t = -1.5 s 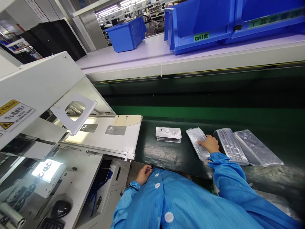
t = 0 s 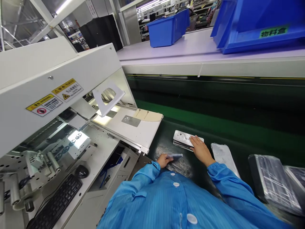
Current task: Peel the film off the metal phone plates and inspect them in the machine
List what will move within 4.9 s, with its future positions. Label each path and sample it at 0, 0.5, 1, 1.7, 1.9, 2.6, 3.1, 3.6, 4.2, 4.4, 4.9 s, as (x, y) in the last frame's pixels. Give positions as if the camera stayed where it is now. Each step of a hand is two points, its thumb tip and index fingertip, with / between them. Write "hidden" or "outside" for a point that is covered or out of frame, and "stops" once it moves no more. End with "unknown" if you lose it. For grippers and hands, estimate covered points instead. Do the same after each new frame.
stack of metal phone plates: (174, 156) (171, 158) (162, 158) (139, 160) (140, 164) (137, 165) stops
clear plastic bag: (174, 156) (171, 158) (162, 158) (139, 160) (140, 164) (137, 165) stops
metal phone plate: (188, 138) (187, 138) (184, 133) (168, 127) (163, 126) (146, 128) (143, 127) (143, 127) (138, 126) stops
left hand: (174, 159)/(174, 158) (170, 160)/(170, 159) (164, 161)/(164, 162) (142, 165)/(145, 161) (143, 170)/(146, 164) (139, 171)/(143, 164) (139, 170)/(142, 165) stops
right hand: (191, 146)/(187, 140) (193, 145)/(189, 142) (194, 135)/(194, 135) (176, 130)/(176, 129) (170, 127)/(171, 127) (150, 135)/(148, 134) (154, 138)/(145, 131) (156, 134)/(148, 132) (142, 140)/(141, 132) stops

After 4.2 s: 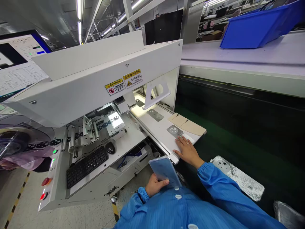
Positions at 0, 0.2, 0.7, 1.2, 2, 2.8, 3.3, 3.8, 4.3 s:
stack of metal phone plates: (165, 172) (164, 172) (164, 173) (164, 173) (215, 182) (215, 186) (215, 184) (217, 185) (223, 185)
clear plastic bag: (165, 172) (164, 172) (164, 173) (164, 173) (215, 182) (215, 186) (215, 184) (217, 185) (224, 184)
metal phone plate: (178, 134) (177, 133) (178, 133) (178, 132) (177, 127) stops
left hand: (169, 181)/(171, 175) (168, 182)/(170, 176) (168, 180)/(169, 176) (167, 181)/(170, 175) (208, 185)/(208, 185) (214, 195)/(213, 176) (214, 193)/(215, 180) (216, 194)/(216, 181) (216, 187)/(216, 186)
right hand: (174, 149)/(175, 140) (172, 147)/(174, 139) (174, 147)/(175, 139) (174, 146)/(174, 138) (230, 183)/(221, 180) (229, 188)/(220, 183) (231, 189)/(221, 184) (233, 188)/(222, 182) (238, 184)/(231, 180)

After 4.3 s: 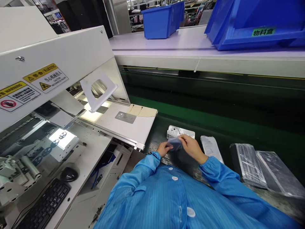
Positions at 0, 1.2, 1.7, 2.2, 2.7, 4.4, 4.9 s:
stack of metal phone plates: (174, 144) (176, 142) (176, 145) (177, 141) (179, 146) (199, 173) (203, 173)
clear plastic bag: (175, 143) (178, 140) (179, 142) (185, 138) (222, 131) (253, 221) hidden
left hand: (173, 148)/(172, 147) (175, 149)/(174, 146) (175, 150)/(174, 144) (176, 149)/(175, 146) (177, 150)/(176, 145) (204, 176)/(195, 170) (206, 174)/(199, 168)
right hand: (180, 139)/(176, 138) (180, 138)/(178, 135) (182, 138)/(178, 140) (185, 136)/(182, 136) (225, 119)/(230, 118) (259, 202)/(258, 199) unknown

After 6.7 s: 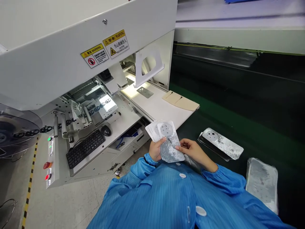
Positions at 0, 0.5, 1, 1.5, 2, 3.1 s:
stack of metal phone plates: (162, 140) (153, 141) (147, 137) (146, 135) (147, 135) (173, 132)
metal phone plate: (170, 141) (170, 119) (166, 109) (165, 104) (165, 104) (161, 98)
left hand: (165, 137)/(163, 130) (154, 135)/(157, 134) (146, 131)/(150, 130) (146, 130)/(150, 129) (147, 130)/(151, 130) (176, 143)/(176, 129)
right hand: (175, 147)/(179, 147) (176, 114)/(178, 115) (160, 120)/(163, 113) (158, 115)/(161, 109) (158, 114)/(162, 108) (167, 125)/(169, 119)

